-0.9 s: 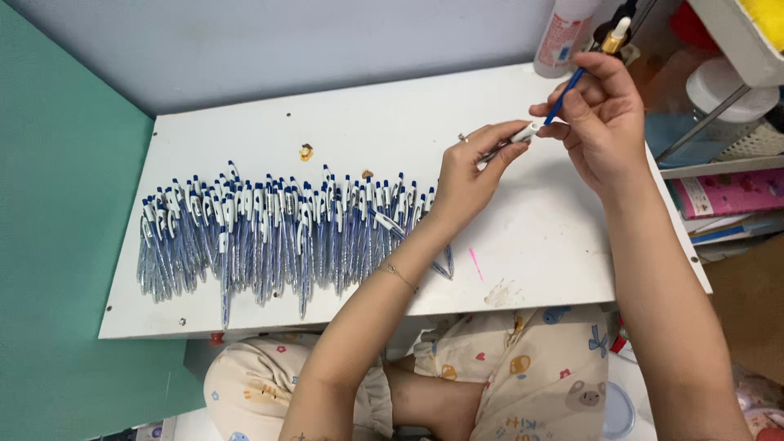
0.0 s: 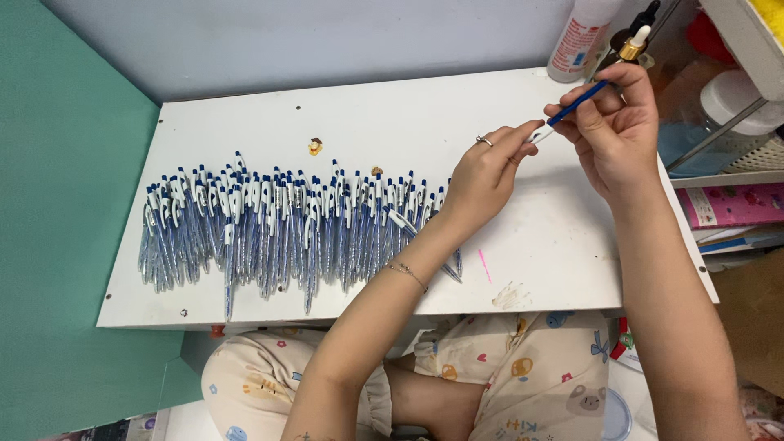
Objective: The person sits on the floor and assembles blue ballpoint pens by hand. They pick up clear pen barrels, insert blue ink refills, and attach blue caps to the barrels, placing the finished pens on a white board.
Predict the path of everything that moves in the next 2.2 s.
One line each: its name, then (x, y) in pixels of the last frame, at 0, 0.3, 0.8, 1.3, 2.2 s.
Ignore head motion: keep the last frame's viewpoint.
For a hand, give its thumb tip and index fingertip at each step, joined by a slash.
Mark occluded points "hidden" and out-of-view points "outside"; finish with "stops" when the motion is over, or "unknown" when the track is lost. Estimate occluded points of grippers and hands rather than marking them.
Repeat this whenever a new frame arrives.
blue pen insert: (577, 103) (575, 107) (568, 111) (564, 111) (565, 119)
right hand: (581, 102)/(600, 81) (577, 108)/(597, 91) (563, 115)/(583, 102) (569, 114)/(578, 100) (560, 124)/(565, 114)

